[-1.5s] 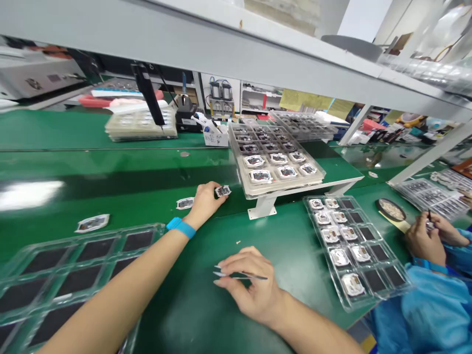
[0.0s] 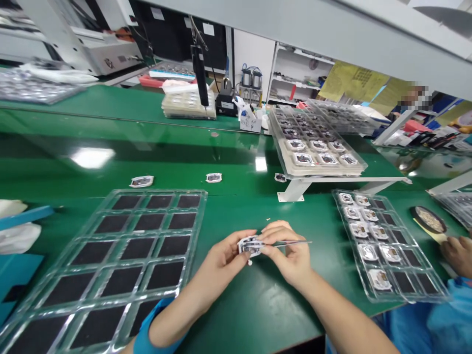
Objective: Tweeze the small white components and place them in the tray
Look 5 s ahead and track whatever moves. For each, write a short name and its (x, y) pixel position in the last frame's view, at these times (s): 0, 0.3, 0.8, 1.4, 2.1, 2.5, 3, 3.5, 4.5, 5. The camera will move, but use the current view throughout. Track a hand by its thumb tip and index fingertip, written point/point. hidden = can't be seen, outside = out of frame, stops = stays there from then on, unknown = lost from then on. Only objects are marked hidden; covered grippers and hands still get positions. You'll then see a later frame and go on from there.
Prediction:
metal tweezers: (284, 243) (281, 244) (283, 233) (284, 233) (282, 232) stops
left hand: (258, 253)/(258, 234) (259, 257)/(261, 237) (250, 241)/(256, 236) (254, 240)/(256, 238) (258, 246)/(256, 236) (257, 251)/(258, 239) (257, 250)/(259, 239) (257, 242)/(257, 239) (253, 240)/(258, 238) (256, 249)/(260, 239)
right hand: (261, 247)/(262, 246) (259, 247)/(259, 248) (266, 235)/(267, 236) stops

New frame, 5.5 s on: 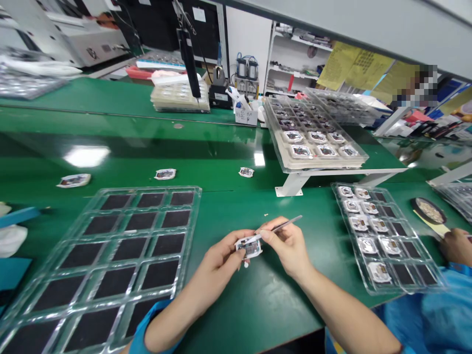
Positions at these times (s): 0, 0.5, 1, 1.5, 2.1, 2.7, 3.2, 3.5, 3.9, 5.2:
metal tweezers: (277, 229) (277, 230) (280, 229) (278, 240) (279, 244) (275, 236) (276, 233) (275, 239) (277, 236) (282, 233)
small white component: (249, 247) (249, 248) (242, 248) (239, 254) (239, 256) (243, 255) (243, 254) (243, 254) (250, 251) (248, 199)
left hand: (250, 248)/(256, 237) (249, 247)/(256, 236) (241, 234)/(250, 235) (246, 234)/(249, 242) (247, 237)/(249, 246) (252, 239)/(249, 251) (251, 239)/(249, 251) (250, 238)/(249, 249) (253, 242)/(252, 244) (250, 207)/(248, 200)
right hand: (260, 232)/(263, 232) (260, 234)/(264, 234) (262, 231)/(264, 229) (256, 245)/(258, 243) (256, 247)/(257, 250) (257, 241)/(258, 241) (260, 237)/(262, 237) (256, 244)/(257, 244) (259, 239)/(261, 239) (265, 232)/(265, 233)

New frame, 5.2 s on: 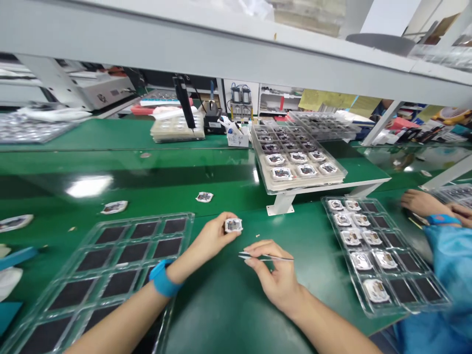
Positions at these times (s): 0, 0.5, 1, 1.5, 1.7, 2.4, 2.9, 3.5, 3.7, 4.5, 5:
metal tweezers: (266, 258) (264, 259) (272, 253) (261, 255) (260, 257) (265, 250) stops
small white component: (233, 225) (215, 200) stops
small white component: (204, 197) (201, 195) (218, 229) (225, 288) (216, 293) (209, 282) (216, 277) (218, 275) stops
left hand: (240, 230)/(239, 223) (215, 199)/(206, 189) (230, 232)/(226, 219) (246, 287)/(246, 269) (244, 287)/(246, 271) (237, 270)/(241, 261) (233, 262)/(238, 262) (240, 269)/(241, 263) (239, 271)/(241, 263) stops
right hand: (249, 258)/(248, 258) (247, 261)/(246, 260) (256, 254)/(256, 253) (245, 260)/(247, 260) (243, 262)/(245, 262) (250, 252)/(253, 253) stops

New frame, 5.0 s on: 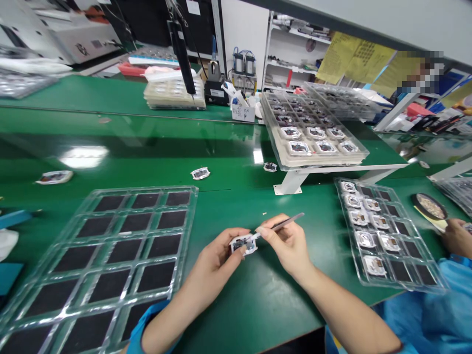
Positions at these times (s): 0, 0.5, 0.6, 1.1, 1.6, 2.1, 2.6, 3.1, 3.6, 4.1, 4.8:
metal tweezers: (277, 226) (276, 230) (276, 231) (274, 231) (275, 229) (274, 227) (274, 229) (275, 236) (275, 235) (275, 232) (279, 258)
small white component: (244, 245) (241, 246) (241, 246) (245, 246) (245, 247) (248, 245) (247, 247) (244, 248) (244, 250) (243, 249) (238, 254)
left hand: (249, 247)/(251, 238) (250, 239)/(249, 236) (249, 238)/(249, 237) (242, 235)/(249, 235) (243, 238)/(250, 237) (247, 242)/(253, 237) (248, 247)/(253, 236) (243, 242)/(252, 237) (245, 241)/(253, 237) (241, 235)/(248, 238) (243, 237)/(245, 244)
right hand: (259, 228)/(262, 230) (258, 232)/(261, 234) (257, 233)/(260, 234) (255, 236)/(258, 234) (256, 231)/(259, 232) (256, 229)/(259, 231) (257, 232)/(261, 232) (256, 242)/(258, 242) (257, 240)/(259, 239) (257, 234)/(260, 232) (251, 257)/(249, 263)

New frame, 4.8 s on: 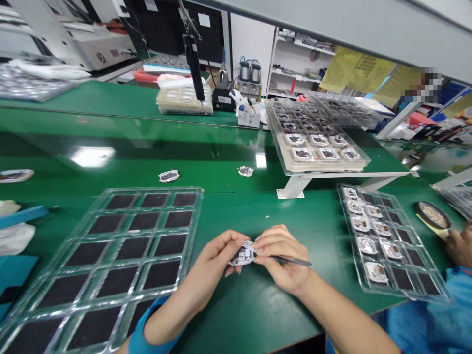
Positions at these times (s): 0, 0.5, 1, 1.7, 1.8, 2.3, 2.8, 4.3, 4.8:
metal tweezers: (283, 259) (281, 240) (279, 242) (278, 236) stops
left hand: (249, 238)/(249, 245) (250, 240)/(251, 250) (252, 239)/(251, 251) (253, 239)/(250, 252) (254, 240)/(249, 252) (252, 245)/(253, 247) (252, 249)/(255, 247) (255, 244)/(251, 246) (254, 239)/(253, 242)
right hand: (257, 257)/(255, 262) (261, 243)/(261, 242) (261, 245)/(260, 246) (261, 242)/(261, 243) (260, 243)/(260, 243) (261, 241)/(263, 239) (263, 239)/(264, 239) (259, 242)/(258, 244) (261, 238)/(260, 240)

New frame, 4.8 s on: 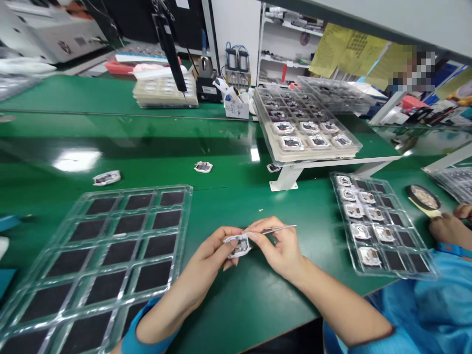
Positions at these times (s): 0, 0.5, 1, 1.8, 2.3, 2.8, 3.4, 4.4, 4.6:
metal tweezers: (269, 231) (267, 236) (267, 234) (273, 232) (274, 233) (272, 232) (281, 221) (269, 235) (265, 243)
small white component: (237, 246) (237, 247) (236, 245) (238, 243) (223, 176) (207, 175) stops
small white component: (203, 167) (203, 167) (203, 167) (203, 167) (203, 167) (172, 157) (225, 245) (212, 255) (207, 259)
left hand: (244, 235)/(244, 237) (243, 239)/(244, 241) (242, 235)/(242, 239) (248, 249)/(241, 237) (230, 182)/(227, 173) (196, 168)/(181, 162) (224, 209)/(234, 210) (243, 242)/(245, 231) (245, 245)/(247, 234)
right hand: (250, 233)/(249, 236) (248, 238)/(246, 239) (251, 235)/(249, 237) (252, 234)/(253, 233) (255, 233)/(254, 232) (254, 232)/(254, 233) (267, 220)/(266, 219) (248, 241)/(249, 237) (241, 250)/(242, 251)

